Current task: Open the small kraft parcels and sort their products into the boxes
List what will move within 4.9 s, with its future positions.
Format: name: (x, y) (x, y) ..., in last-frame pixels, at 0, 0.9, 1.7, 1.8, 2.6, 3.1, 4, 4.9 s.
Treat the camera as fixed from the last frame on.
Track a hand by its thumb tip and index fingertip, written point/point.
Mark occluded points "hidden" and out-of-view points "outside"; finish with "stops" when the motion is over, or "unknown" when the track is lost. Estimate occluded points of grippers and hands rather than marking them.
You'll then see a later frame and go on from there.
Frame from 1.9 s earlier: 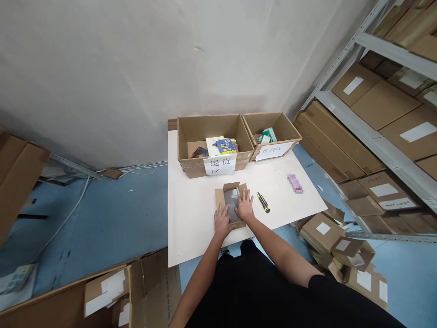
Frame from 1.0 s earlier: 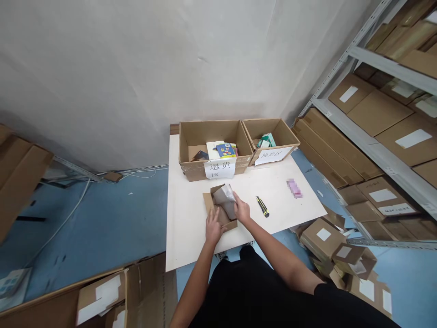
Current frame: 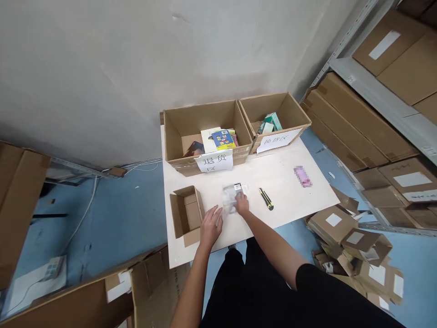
black book: (234, 197) (234, 198) (237, 196) (237, 196) (257, 165) (255, 156) (241, 160) (224, 138)
white foam wrapping sheet: (234, 199) (267, 200) stops
white foam wrapping sheet: hidden (214, 203) (230, 191) stops
left hand: (220, 217)/(223, 209) (221, 215)/(222, 214) (236, 201)/(234, 197) (237, 200)/(234, 196) (260, 176)/(250, 162) (282, 169)/(270, 156) (259, 176)/(245, 163) (214, 158)/(209, 151)
right hand: (236, 205)/(236, 197) (243, 212)/(238, 201) unknown

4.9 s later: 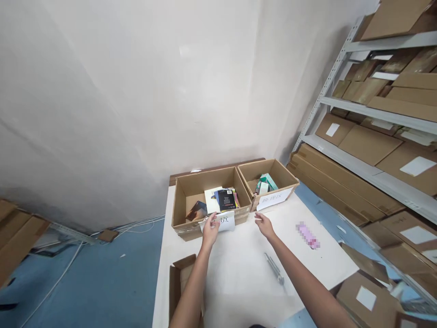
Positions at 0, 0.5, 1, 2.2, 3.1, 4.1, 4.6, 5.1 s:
small open kraft box: (183, 284) (183, 284) (183, 284) (189, 290) (259, 250) outside hidden hidden
white foam wrapping sheet: (278, 272) (278, 269) hidden (184, 288) (261, 254) outside hidden hidden
white foam wrapping sheet: (237, 260) (237, 260) (267, 257) hidden hidden hidden hidden hidden
left hand: (220, 220)/(216, 213) (235, 284)/(225, 278) (245, 299)/(236, 283) outside/(189, 311) (257, 291)/(259, 291) outside outside outside/(258, 323)
right hand: (255, 221)/(253, 214) (285, 287)/(281, 273) unknown

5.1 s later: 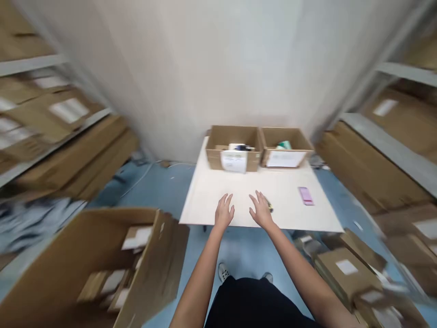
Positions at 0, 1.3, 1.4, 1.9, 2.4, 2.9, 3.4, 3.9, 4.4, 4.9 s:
small taped kraft parcel: hidden (124, 294) (124, 294) (145, 294) (147, 296) (124, 285) (70, 261) (194, 196) (244, 189) (237, 185)
left hand: (232, 206)/(233, 195) (116, 270)/(110, 267) (125, 272)/(119, 269) (153, 291)/(148, 289) (153, 296)/(154, 290) (134, 302)/(125, 290) (83, 278)/(74, 258) (187, 208)/(188, 190) (231, 195)/(233, 183) (232, 193)/(233, 182)
right hand: (251, 208)/(249, 197) (127, 233)/(120, 230) (133, 234)/(127, 233) (153, 267)/(146, 269) (160, 285)/(153, 282) (145, 272)/(129, 275) (115, 250)/(91, 243) (207, 203)/(198, 190) (243, 203)/(247, 193) (248, 194)/(250, 188)

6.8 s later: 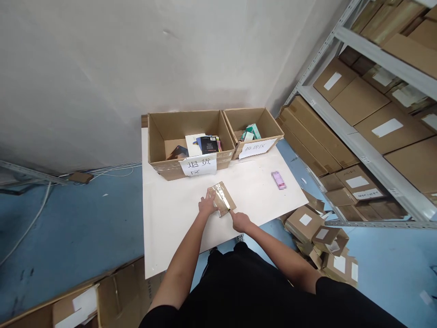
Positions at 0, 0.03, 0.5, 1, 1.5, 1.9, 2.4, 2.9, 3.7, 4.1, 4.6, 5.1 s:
yellow and black utility knife: (229, 209) (230, 209) (247, 196) (252, 194) (253, 198) (252, 198) (243, 180) (243, 183) (252, 195) (249, 195) (251, 187) (243, 196)
small taped kraft parcel: (221, 199) (222, 199) (229, 199) (233, 202) (232, 203) (236, 201) (238, 202) (231, 201) (231, 200) (235, 204) (240, 202) (218, 202)
left hand: (220, 209)/(215, 192) (220, 209)/(215, 191) (234, 207)/(221, 199) (235, 211)/(232, 200) (233, 212)/(231, 201) (233, 207)/(226, 197) (231, 216)/(234, 203) (236, 210)/(231, 200) (235, 206)/(231, 199) (241, 214)/(237, 204) (245, 217)/(231, 204) (216, 215)/(208, 209)
right hand: (235, 225)/(230, 212) (235, 225)/(230, 212) (244, 201)/(246, 193) (253, 195)/(251, 195) (254, 202)/(256, 204) (249, 203)/(252, 202) (239, 188)/(242, 183) (241, 193)/(244, 186) (252, 198)/(255, 200) (246, 201)/(249, 198) (247, 187)/(248, 190) (241, 192)/(239, 196)

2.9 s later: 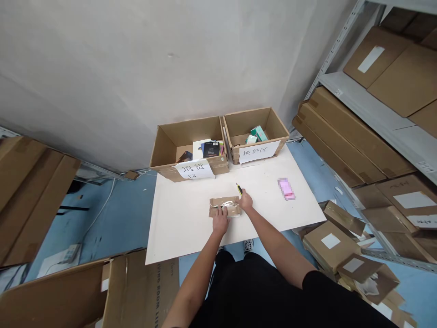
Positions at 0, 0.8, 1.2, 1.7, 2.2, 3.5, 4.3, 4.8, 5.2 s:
yellow and black utility knife: (240, 190) (247, 203) (245, 203) (248, 194) (236, 203) (200, 201) (205, 208) (224, 209) (234, 191)
small taped kraft parcel: (225, 207) (226, 206) (228, 210) (234, 209) (212, 207) (200, 209) (202, 209) (206, 207) (219, 207)
left hand: (229, 217)/(226, 206) (228, 213)/(227, 205) (233, 222)/(231, 211) (236, 226)/(224, 210) (207, 219)/(203, 212) (206, 224)/(203, 205) (205, 223)/(197, 203) (213, 219)/(202, 206) (227, 222)/(217, 211)
right hand: (235, 200)/(241, 193) (245, 207)/(249, 210) (240, 209)/(245, 206) (242, 195)/(244, 198) (233, 199)/(233, 203) (203, 207)/(203, 198) (208, 224)/(208, 215) (220, 214)/(228, 204) (228, 200)/(236, 189)

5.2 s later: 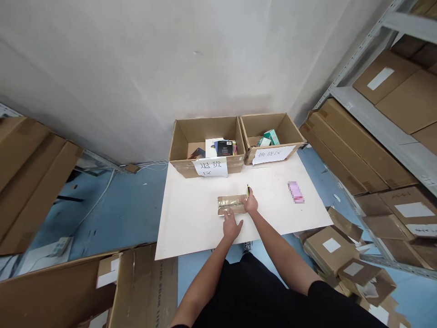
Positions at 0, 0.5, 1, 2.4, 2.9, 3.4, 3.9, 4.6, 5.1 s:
yellow and black utility knife: (248, 190) (256, 201) (257, 207) (255, 191) (258, 205) (268, 207) stops
left hand: (241, 220)/(230, 209) (242, 211)/(234, 200) (240, 210)/(233, 200) (237, 216)/(238, 206) (239, 215)/(238, 205) (235, 210)/(232, 200) (231, 215)/(224, 207) (231, 212)/(224, 204) (223, 211)/(226, 210)
right hand: (242, 199)/(249, 189) (258, 204)/(256, 199) (261, 211)/(257, 205) (251, 194)/(256, 188) (260, 209)/(257, 204) (270, 208)/(269, 210) (240, 209)/(245, 200) (235, 208)/(239, 196) (232, 210)/(243, 195)

